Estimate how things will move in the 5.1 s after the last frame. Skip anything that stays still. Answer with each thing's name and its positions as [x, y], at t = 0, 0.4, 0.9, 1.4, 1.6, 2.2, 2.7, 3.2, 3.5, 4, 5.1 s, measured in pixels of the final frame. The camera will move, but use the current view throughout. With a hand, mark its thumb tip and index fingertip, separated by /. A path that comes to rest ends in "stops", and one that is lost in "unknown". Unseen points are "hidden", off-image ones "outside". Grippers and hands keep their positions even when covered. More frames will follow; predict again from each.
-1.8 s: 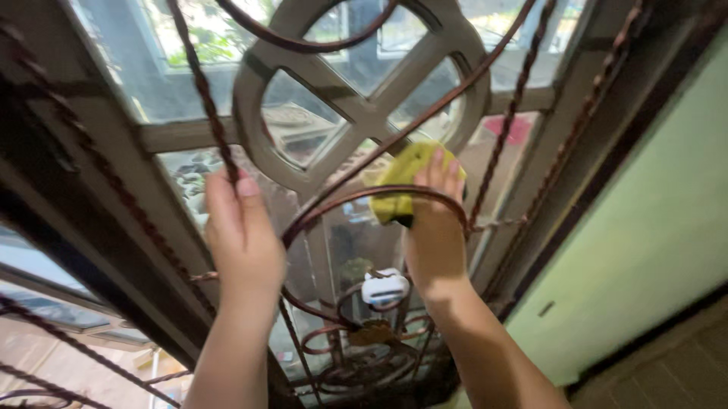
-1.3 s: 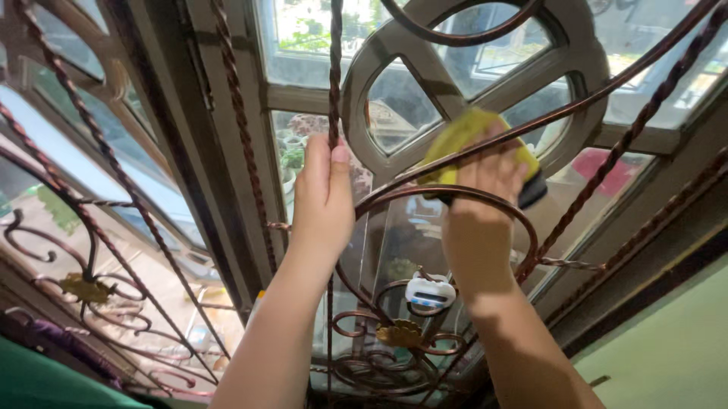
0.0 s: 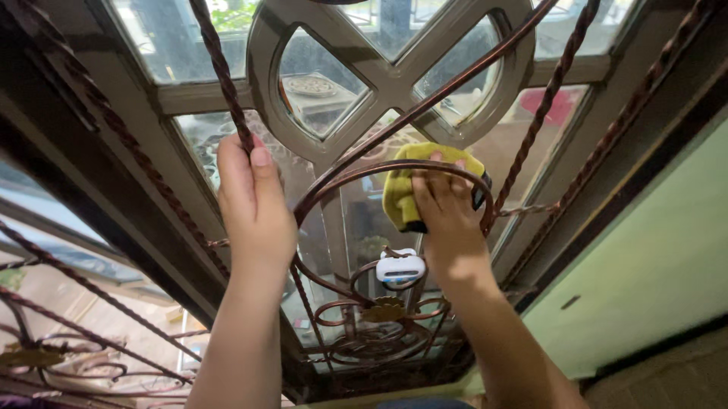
yellow cleaning cloth with dark trim: [432, 184] [497, 269] [282, 240] [245, 163] [282, 207] [322, 326] [296, 260] [289, 185] [310, 244] [316, 262] [314, 266]
left hand: [261, 150]/[268, 146] [198, 240]/[192, 206] [62, 295]/[61, 281] [79, 314]/[77, 301] [120, 310]/[114, 297] [180, 308]/[171, 289] [156, 237]/[131, 204] [141, 235]/[176, 218] [152, 233]/[187, 223] [159, 233]/[188, 229] [179, 234]/[189, 231]
right hand: [438, 222]/[421, 173] [510, 271]/[523, 240] [225, 266]/[244, 222] [251, 221]/[247, 186] [283, 247]/[295, 215] [335, 329]/[335, 306] [271, 287]/[286, 262] [262, 211]/[273, 175] [279, 264]/[302, 240] [294, 274]/[301, 264] [286, 291]/[291, 261]

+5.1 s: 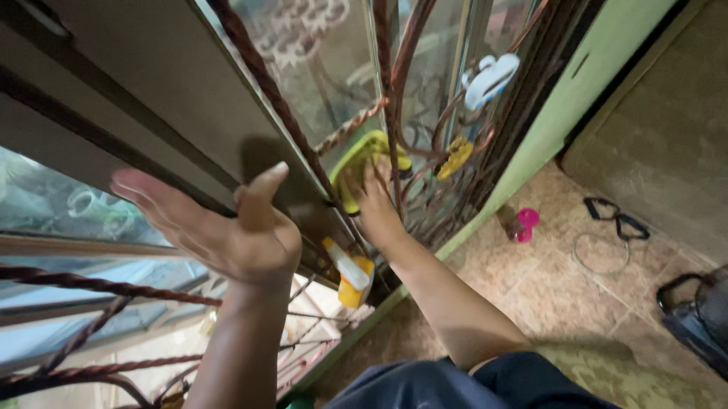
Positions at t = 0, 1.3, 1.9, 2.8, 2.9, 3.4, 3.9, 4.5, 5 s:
yellow cleaning cloth with dark trim: [366, 166] [352, 123] [353, 122] [333, 66] [359, 131] [325, 19] [365, 163] [319, 72] [341, 143]
left hand: [264, 178]/[267, 171] [257, 177]/[274, 168] [263, 175]/[275, 170] [247, 179]/[272, 161] [254, 175]/[274, 167] [250, 177]/[267, 155] [248, 185]/[265, 141] [252, 167]/[270, 162] [248, 164]/[265, 166]
right hand: [351, 207]/[343, 174] [337, 171]/[328, 132] [333, 177]/[326, 137] [327, 139]/[308, 81] [339, 186]/[350, 129] [303, 117]/[293, 37] [358, 208]/[343, 158] [318, 139]/[291, 98] [345, 189]/[315, 158]

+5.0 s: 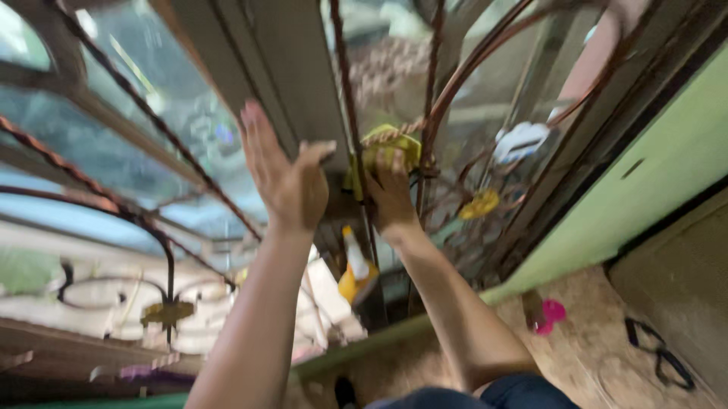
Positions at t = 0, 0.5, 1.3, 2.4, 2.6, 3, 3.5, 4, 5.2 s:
yellow cleaning cloth with dark trim: [387, 157] [389, 133] [404, 71] [397, 103] [394, 162] [394, 110] [392, 118] [389, 71] [399, 241]
right hand: [377, 195]/[362, 160] [374, 177]/[364, 140] [365, 124]/[367, 74] [365, 148]/[362, 111] [373, 196]/[370, 164] [366, 151]/[362, 115] [367, 158]/[363, 126] [360, 122]/[354, 81] [385, 264]/[385, 238]

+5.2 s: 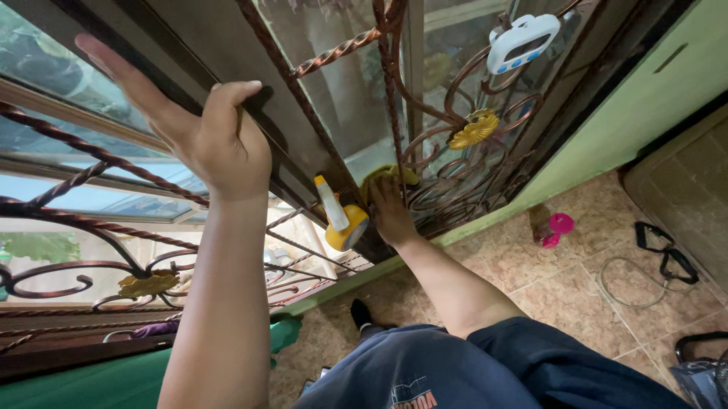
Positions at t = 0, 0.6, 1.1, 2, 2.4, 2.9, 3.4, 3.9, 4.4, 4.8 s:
yellow cleaning cloth with dark trim: [387, 182] outside [344, 31] [335, 7] [368, 124] [371, 140] [347, 65] [357, 96] [361, 105] [363, 138]
right hand: [374, 209]/[371, 181] [318, 67]/[288, 18] [324, 86]/[306, 49] [309, 64]/[294, 25] [355, 160]/[335, 135] [352, 171]/[353, 147] [333, 116]/[323, 87] [354, 134]/[333, 104] [350, 149]/[337, 120] [350, 180]/[342, 140]

